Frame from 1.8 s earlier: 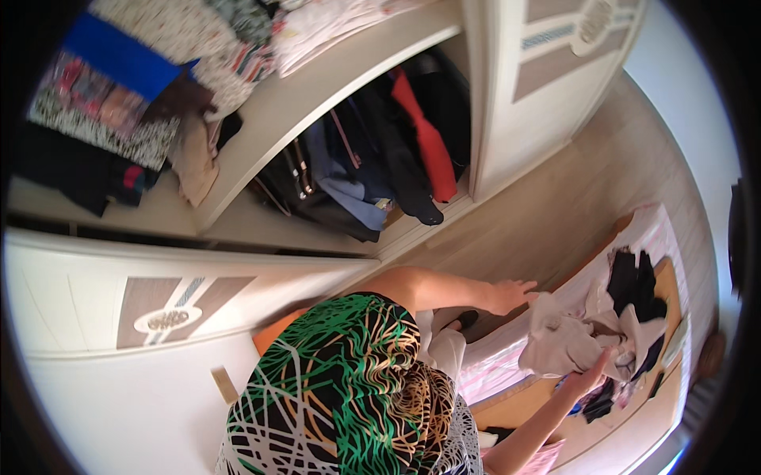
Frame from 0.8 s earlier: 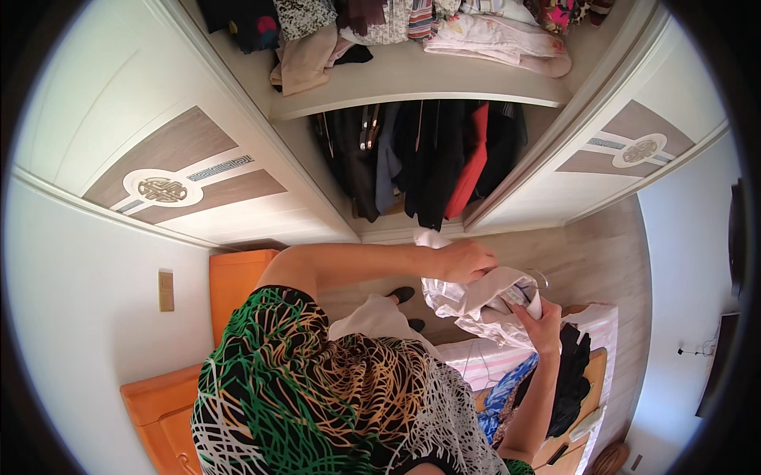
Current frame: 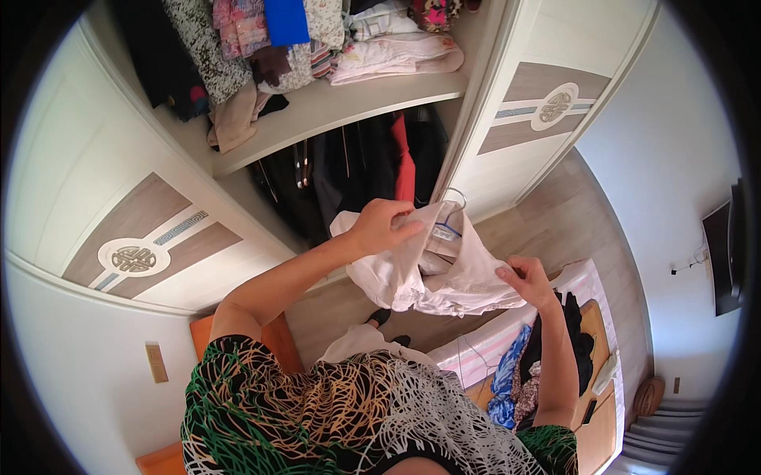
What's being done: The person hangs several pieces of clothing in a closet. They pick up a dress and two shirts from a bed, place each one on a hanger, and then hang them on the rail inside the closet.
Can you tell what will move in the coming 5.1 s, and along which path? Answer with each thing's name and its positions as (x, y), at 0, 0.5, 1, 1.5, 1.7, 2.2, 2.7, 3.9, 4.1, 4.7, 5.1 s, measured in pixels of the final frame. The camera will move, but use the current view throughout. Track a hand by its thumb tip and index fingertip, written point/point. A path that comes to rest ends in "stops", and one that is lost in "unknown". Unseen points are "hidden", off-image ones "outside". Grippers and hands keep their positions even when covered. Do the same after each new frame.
beige blouse on a hanger: (430, 271) (455, 265) (502, 242) outside outside outside outside outside outside stops
left hand: (419, 232)/(415, 217) (437, 200)/(450, 178) (455, 88)/(462, 71) outside outside outside outside outside outside outside outside
right hand: (499, 273)/(510, 280) (504, 285)/(501, 273) (598, 245)/(574, 211) unknown

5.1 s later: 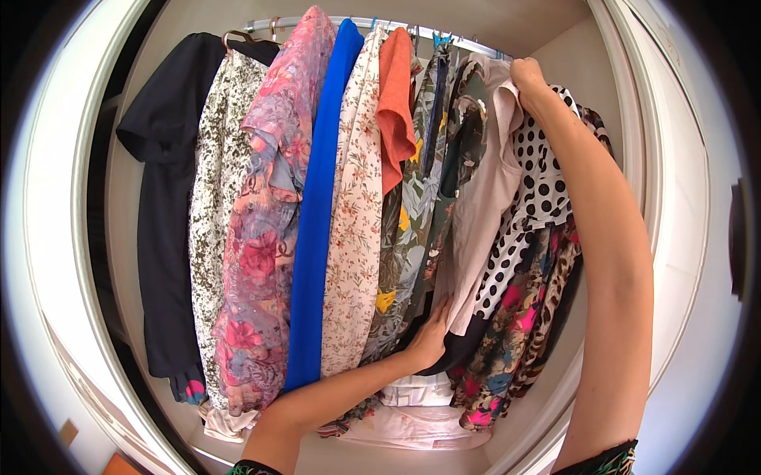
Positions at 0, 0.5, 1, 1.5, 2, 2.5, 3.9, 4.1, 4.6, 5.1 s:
beige blouse on a hanger: (483, 202) (475, 224) (474, 220) (479, 208) (483, 202) (470, 237) hidden hidden hidden hidden
left hand: (436, 334)/(451, 294) (425, 342)/(438, 315) (423, 344)/(438, 317) (414, 352)/(435, 318) (432, 345)/(448, 308) (419, 363)/(434, 339) (424, 397)/(433, 370) (440, 465)/(457, 447) unknown
right hand: (511, 65)/(505, 66) (507, 95)/(503, 99) (529, 108)/(520, 104) (530, 95)/(521, 92) (515, 71)/(511, 72) (504, 109)/(529, 80) outside unknown

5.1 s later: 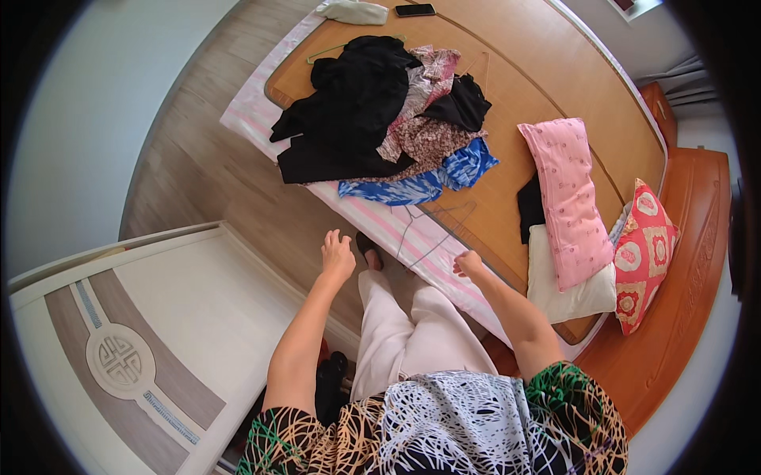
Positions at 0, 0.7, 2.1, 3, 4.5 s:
black collared shirt: (351, 104) (351, 104) (333, 144) (393, 161) (361, 105)
brown patterned garment: (430, 144) (430, 144) (442, 225) (440, 212) (440, 212)
left hand: (348, 253)/(348, 238) (368, 155)/(359, 120) (284, 144)/(297, 142) (408, 226)/(401, 223) (259, 66)/(253, 54)
right hand: (456, 258)/(453, 261) (429, 228)/(433, 219) (468, 288)/(473, 289) (417, 183)/(402, 191) (467, 26)/(471, 10)

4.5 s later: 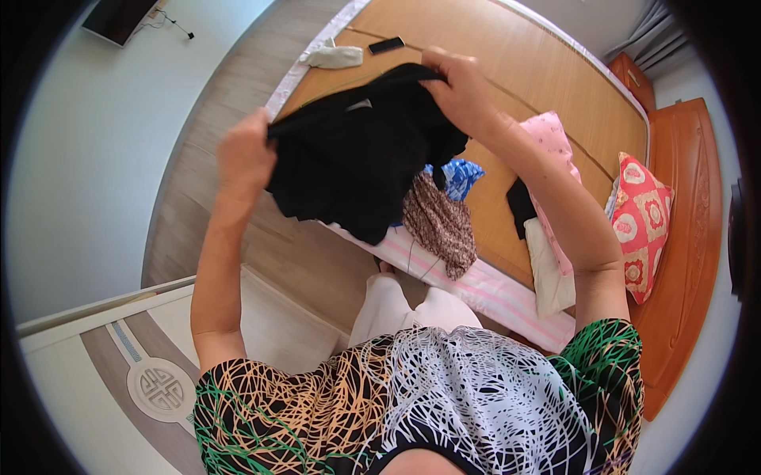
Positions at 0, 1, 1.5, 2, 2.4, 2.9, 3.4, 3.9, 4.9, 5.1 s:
black collared shirt: (357, 154) (311, 223) (331, 229) (354, 198) (359, 181) (367, 200) (361, 199) (356, 221) (403, 219) (403, 225)
left hand: (271, 136)/(265, 128) (296, 192)/(307, 184) (287, 228)/(309, 207) (265, 201)/(304, 172) (284, 199)/(321, 183) (242, 212)/(305, 161) (268, 237)/(359, 180) (273, 157)/(301, 163) (340, 196)/(342, 186) (337, 221)/(327, 206)
right hand: (425, 81)/(425, 67) (333, 295)/(330, 274) (344, 199)/(331, 203) (399, 74)/(384, 91) (420, 21)/(412, 28) (468, 83)/(457, 84) (371, 209)/(353, 210) (444, 193)/(425, 201) (422, 190)/(411, 204) (433, 209)/(423, 210)

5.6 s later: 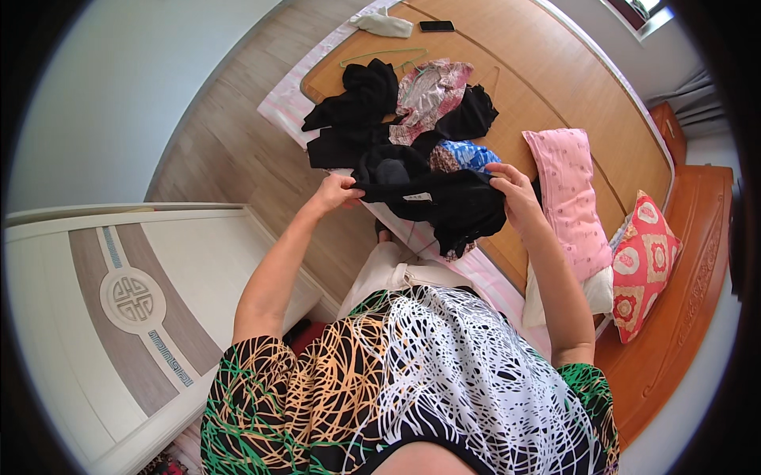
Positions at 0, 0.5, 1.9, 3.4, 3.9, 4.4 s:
black collared shirt: (428, 196) (431, 200) (445, 181) (290, 258) (319, 273) (384, 242)
teal wire hanger: hidden hidden hidden (431, 236) (400, 226) (527, 182)
left hand: (361, 196)/(361, 191) (367, 180)/(367, 173) (390, 202)/(403, 166) (239, 290)/(231, 253) (270, 264)/(267, 240) (348, 191)/(341, 160)
right hand: (491, 180)/(486, 167) (501, 186)/(507, 150) (418, 186)/(414, 173) (424, 220)/(433, 203) (413, 201)/(417, 195) (505, 187)/(495, 193)

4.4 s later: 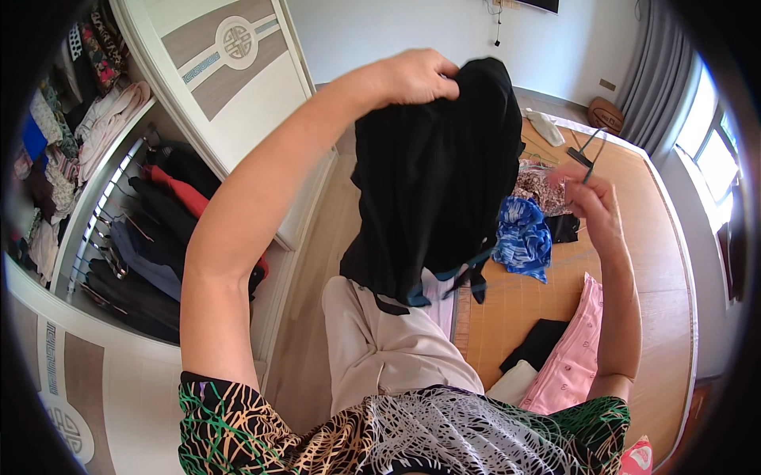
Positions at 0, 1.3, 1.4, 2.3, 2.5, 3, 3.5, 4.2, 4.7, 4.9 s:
black collared shirt: (434, 184) (425, 186) (427, 187) (436, 180) (447, 175) (472, 171) (456, 286) (457, 288) stops
teal wire hanger: (587, 160) (514, 142) (511, 135) (457, 136) (471, 135) (483, 79) (435, 247) (446, 253) stops
left hand: (453, 90)/(459, 86) (461, 108)/(443, 113) (448, 127)/(424, 118) (363, 89)/(346, 92) (376, 80)/(353, 82) (374, 24)/(377, 28) (395, 248)/(392, 249) (439, 261)/(437, 260) (439, 269)/(435, 262) (434, 282)/(439, 271)
right hand: (566, 191)/(554, 195) (515, 124)/(500, 134) (518, 117)/(503, 129) (555, 162)/(562, 151) (582, 156)/(584, 147) (656, 147)/(667, 121) (475, 274)/(483, 263) (476, 274)/(477, 277) (475, 281)/(478, 277) (475, 288)/(478, 283)

